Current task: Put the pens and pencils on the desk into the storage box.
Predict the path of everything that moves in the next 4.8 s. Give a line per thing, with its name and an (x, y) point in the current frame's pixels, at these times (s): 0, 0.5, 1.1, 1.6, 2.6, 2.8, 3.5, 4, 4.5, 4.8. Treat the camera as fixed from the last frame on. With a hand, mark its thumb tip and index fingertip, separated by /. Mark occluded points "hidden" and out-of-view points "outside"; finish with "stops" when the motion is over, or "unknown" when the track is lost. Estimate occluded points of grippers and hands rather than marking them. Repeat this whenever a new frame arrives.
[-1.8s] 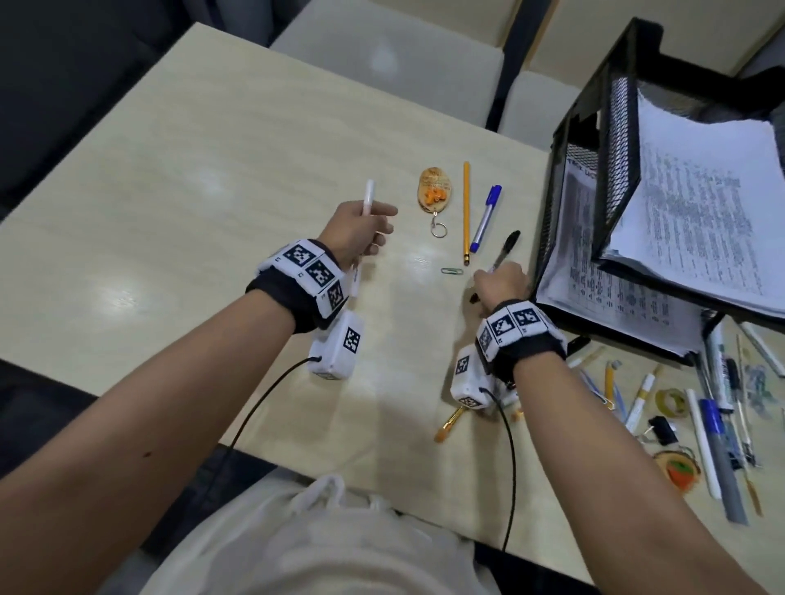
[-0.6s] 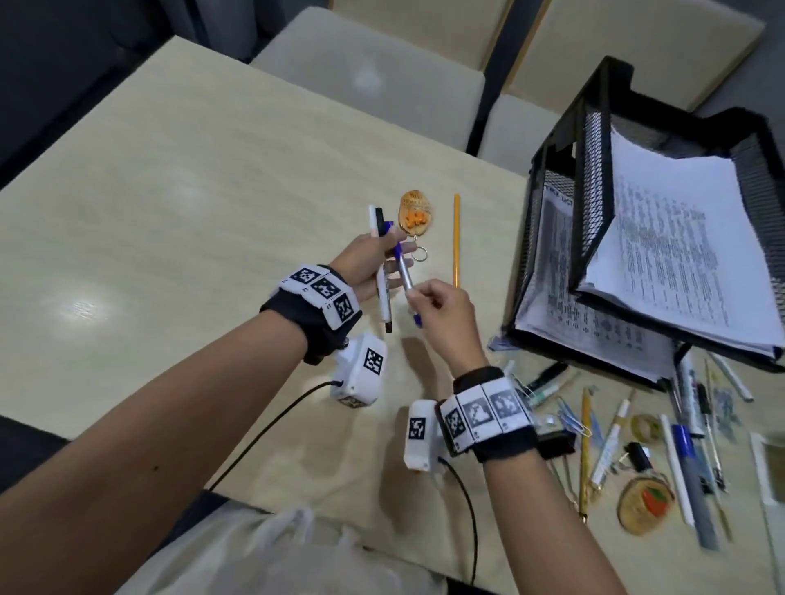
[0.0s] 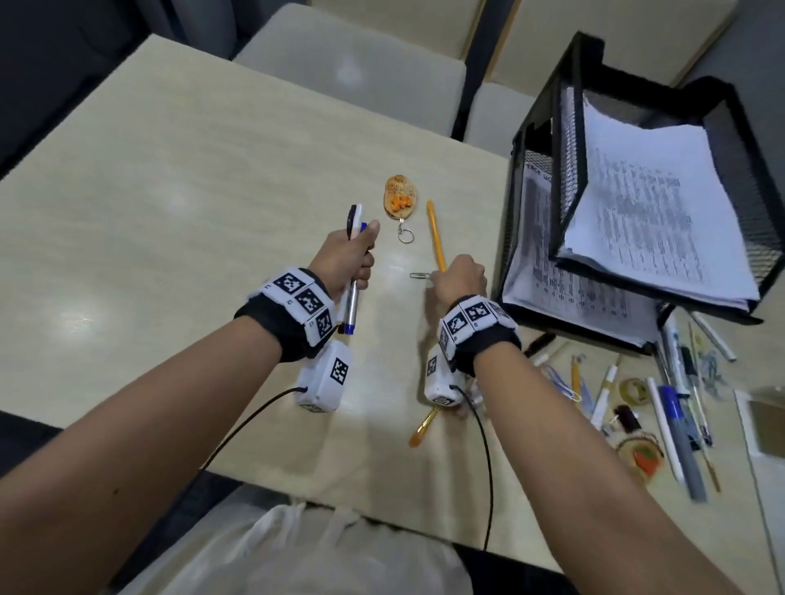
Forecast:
slim white pen: (352, 264) (564, 346) outside outside stops
black-capped pen: (348, 264) (558, 348) outside outside stops
blue-capped white pen: (352, 282) (568, 385) outside outside stops
yellow pencil: (437, 239) (688, 431) outside outside outside stops
black-capped slim pen: (695, 393) (695, 393) (695, 393) (695, 393) (662, 360) (655, 353) (661, 351) (588, 324) (628, 339) (601, 347)
thick white marker: (673, 353) (673, 353) (673, 353) (673, 353) (673, 353) (679, 356) (670, 372) (576, 362) (622, 364) (600, 370)
white pen with dark green tip: (713, 336) (713, 336) (713, 336) (713, 336) (713, 336) (713, 336) (713, 336) (700, 323) (679, 376) (620, 380)
left hand: (380, 221)/(368, 245) (611, 324)/(609, 359) outside outside (727, 375)/(705, 390) (683, 361)/(700, 377) (697, 330)/(716, 359) (638, 318)/(620, 321) (664, 335)/(675, 347) (623, 349)/(636, 363)
right hand: (440, 274)/(446, 279) (697, 451)/(697, 440) outside outside (739, 420)/(729, 431) (717, 413)/(702, 417) (705, 421)/(722, 437) (717, 341)/(711, 341) (695, 385)/(711, 403) (691, 373)/(681, 368)

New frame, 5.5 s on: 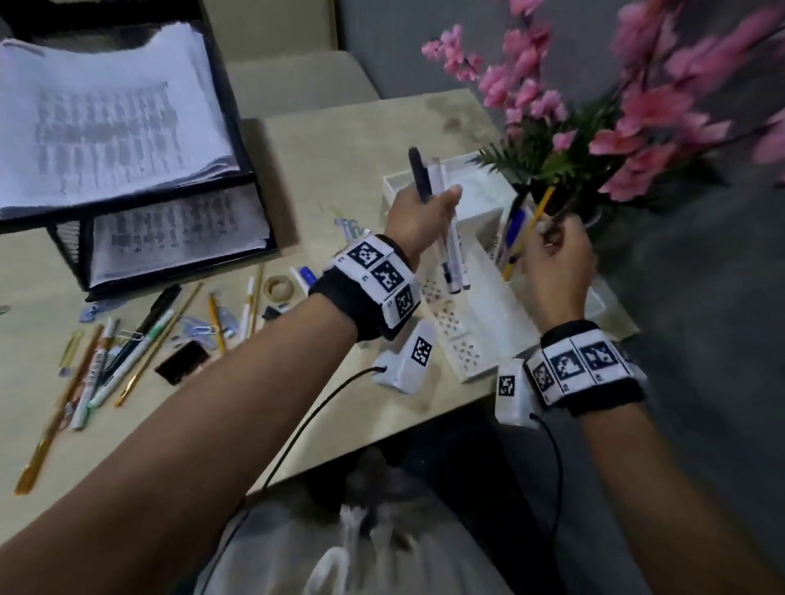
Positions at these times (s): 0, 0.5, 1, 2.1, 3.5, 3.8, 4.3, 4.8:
black-capped slim pen: (430, 215) (528, 207) (511, 221) hidden hidden hidden hidden hidden
thick white marker: (446, 233) (533, 236) (521, 229) stops
white pen with dark green tip: (455, 239) (533, 244) hidden hidden hidden hidden hidden hidden
gray marker with blue cap: (308, 280) (308, 280) (308, 280) (308, 280) (210, 297) (187, 321) (147, 325) (177, 305)
plain white pen: (298, 280) (298, 280) (298, 280) (298, 280) (296, 302) (308, 291) (156, 330) (183, 307)
white pen with gold band: (247, 308) (247, 308) (247, 308) (247, 308) (247, 308) (247, 308) (247, 308) (274, 305)
left hand: (454, 191)/(449, 207) (535, 208)/(527, 192) (502, 190)/(500, 199) (496, 204)/(500, 204) (232, 287)/(231, 288) (209, 297)/(212, 298) (159, 294)/(158, 304) (201, 285)/(201, 292)
right hand: (533, 228)/(531, 229) (565, 221)/(611, 170) (547, 227)/(549, 195) (545, 212)/(567, 160) (311, 301)/(324, 319) (324, 314)/(333, 315) (236, 315)/(249, 328) (258, 318)/(275, 310)

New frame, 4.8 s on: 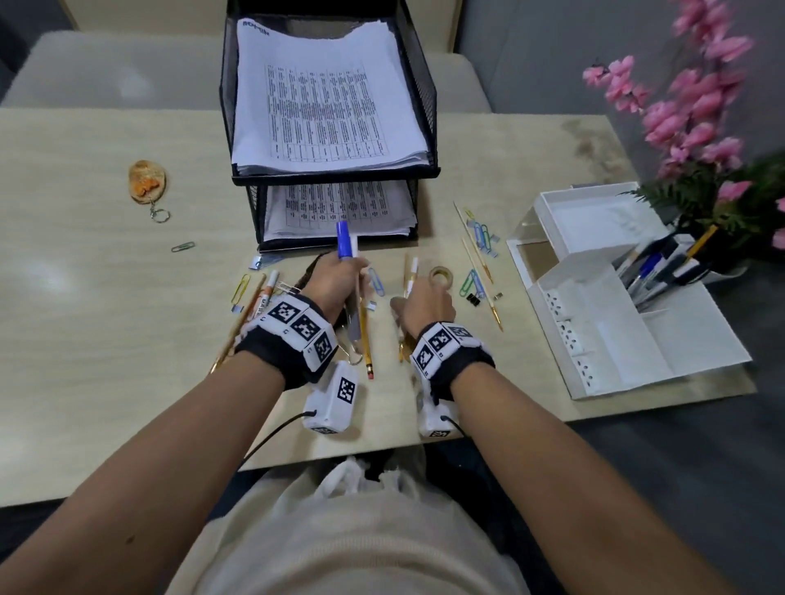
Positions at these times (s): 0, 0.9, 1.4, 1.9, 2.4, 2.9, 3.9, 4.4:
gray marker with blue cap: (348, 272) (663, 255) (643, 277) (706, 278) (667, 281) stops
plain white pen: (356, 276) (667, 249) (642, 250) (635, 260) (627, 270) stops
white pen with gold band: (410, 288) (708, 276) (665, 264) (672, 275) (678, 287) (685, 298) stops
thin gold paintbrush: (473, 243) (473, 243) (473, 243) (473, 243) (473, 243) (473, 243) (486, 243) (457, 260)
left hand: (365, 259)/(368, 265) (660, 265)/(645, 262) (641, 283)/(634, 278) (647, 250)/(646, 238) (603, 262)/(622, 225) (404, 259)/(423, 264) (479, 257)/(478, 210) (458, 267)/(451, 277)
right hand: (398, 298)/(408, 294) (711, 286)/(731, 255) (664, 261)/(661, 258) (753, 234)/(756, 231) (710, 248)/(699, 247) (499, 263)/(497, 263) (522, 252)/(517, 254) (506, 318)/(509, 318)

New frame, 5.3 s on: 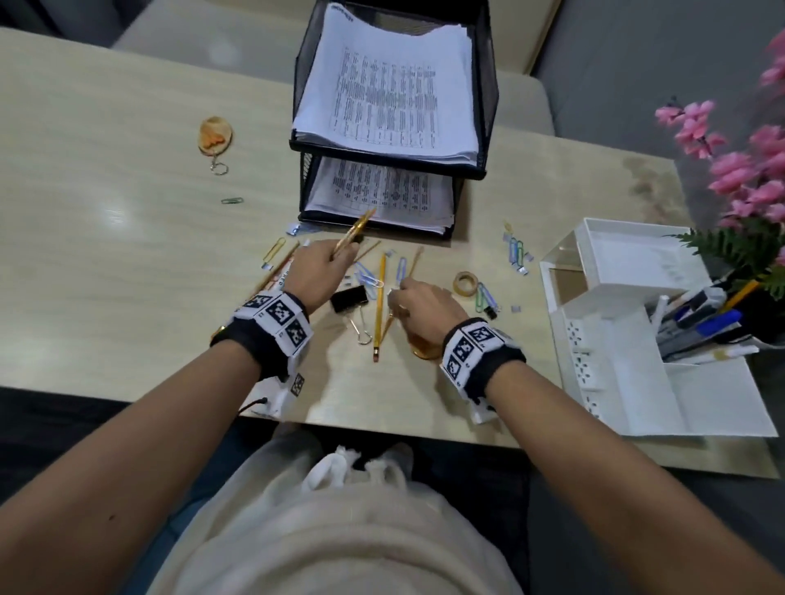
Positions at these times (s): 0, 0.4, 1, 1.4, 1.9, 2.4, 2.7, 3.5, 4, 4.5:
thin gold paintbrush: (343, 243) (319, 244) (336, 242) (361, 233) (290, 259) (270, 245) (217, 225) (180, 214) (170, 225) (222, 208)
thin gold paintbrush: (348, 243) (319, 243) (336, 242) (361, 231) (289, 258) (265, 243) (213, 223) (171, 212) (161, 223) (211, 205)
thin gold paintbrush: (400, 294) (416, 308) (412, 310) (381, 231) (284, 261) (261, 245) (206, 222) (162, 213) (155, 224) (203, 205)
gold paintbrush with orange tip: (341, 273) (341, 273) (341, 273) (341, 273) (341, 273) (334, 276) (330, 277) (187, 218) (165, 225) (216, 205)
wide gold paintbrush: (255, 292) (255, 292) (255, 292) (255, 292) (255, 292) (255, 292) (255, 292) (255, 292) (234, 252) (223, 206)
yellow pencil: (379, 307) (379, 307) (379, 307) (379, 307) (396, 311) (282, 262) (219, 248) (178, 237) (171, 248) (207, 236)
left hand: (355, 240)/(339, 267) (330, 235)/(345, 256) (343, 241)/(363, 255) (370, 230)/(372, 255) (298, 242)/(301, 261) (276, 229)/(282, 240) (222, 220)/(229, 238) (173, 204)/(181, 236) (171, 217)/(175, 226) (222, 214)/(217, 224)
right hand: (406, 308)/(394, 307) (401, 309)/(403, 308) (420, 322)/(419, 315) (405, 232)/(411, 215) (390, 320)/(401, 325) (294, 279)/(293, 283) (309, 305)/(307, 299) (243, 259)/(239, 248) (227, 253)/(225, 248) (286, 224)/(280, 222)

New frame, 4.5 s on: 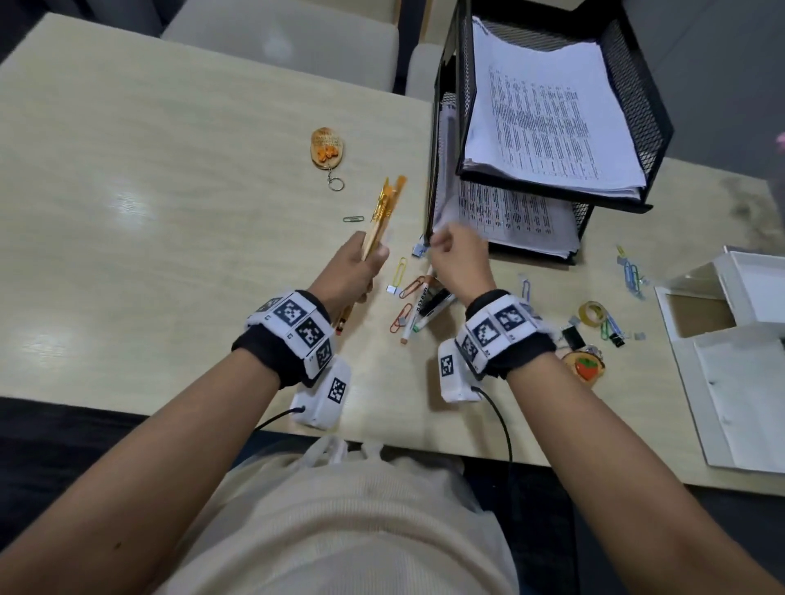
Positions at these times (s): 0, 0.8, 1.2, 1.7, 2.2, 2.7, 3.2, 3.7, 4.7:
thin gold paintbrush: (372, 233) (377, 261) (413, 265) (736, 302) outside outside outside outside outside
thin gold paintbrush: (374, 233) (376, 261) (408, 265) (702, 296) outside outside outside outside outside
thin gold paintbrush: (375, 236) (376, 261) (406, 264) (671, 290) outside outside outside outside outside
gold paintbrush with orange tip: (379, 233) (378, 261) (409, 265) (673, 288) outside outside outside outside outside
wide gold paintbrush: (380, 233) (381, 259) (413, 263) (687, 291) outside outside outside outside outside
yellow pencil: (364, 264) (371, 285) (399, 291) (667, 311) outside outside outside outside outside
white marker with orange end: (416, 313) (455, 290) (466, 292) outside outside outside outside hidden hidden
left hand: (386, 243)/(384, 254) (384, 269)/(385, 284) (414, 269)/(413, 291) (673, 295)/(667, 308) outside outside outside outside outside
right hand: (435, 251)/(427, 248) (440, 299)/(451, 287) (464, 303)/(476, 291) outside outside outside outside outside outside

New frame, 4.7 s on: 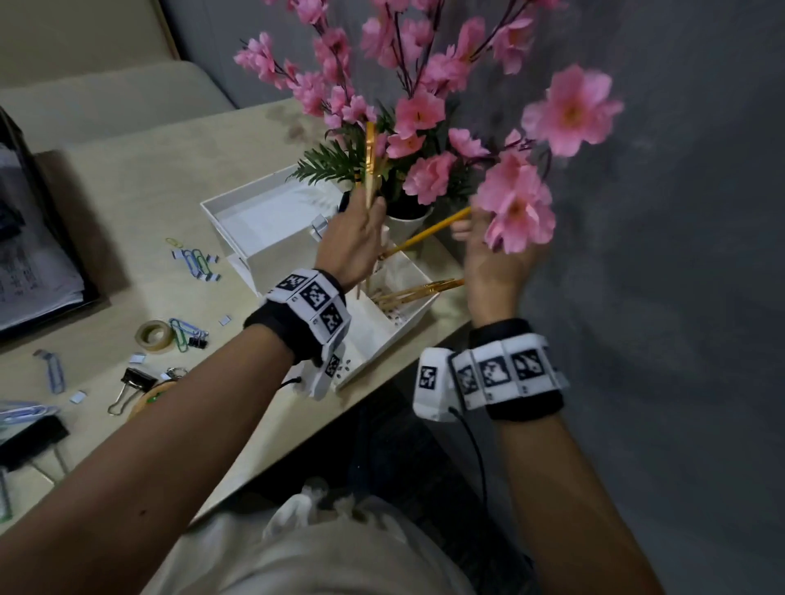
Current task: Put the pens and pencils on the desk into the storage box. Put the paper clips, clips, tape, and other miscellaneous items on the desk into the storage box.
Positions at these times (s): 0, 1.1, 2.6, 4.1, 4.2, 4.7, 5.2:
thin gold paintbrush: (368, 196) (404, 239) (386, 308) hidden hidden hidden hidden
thin gold paintbrush: (370, 196) (468, 254) (391, 308) hidden hidden hidden hidden
yellow pencil: (429, 231) hidden (363, 252) (363, 252) (363, 252) (363, 252) hidden
white marker with green band: outside outside outside outside outside (176, 299) (346, 236)
black marker: outside outside outside outside outside (285, 266) (387, 225)
left hand: (381, 193)/(383, 204) (410, 239)/(409, 258) (152, 328)/(166, 327) outside outside (132, 260)/(129, 240) (328, 216)/(336, 212)
right hand: (472, 204)/(471, 203) (483, 238)/(481, 243) (185, 279)/(172, 273) outside outside (245, 304)/(262, 191) (380, 225)/(384, 190)

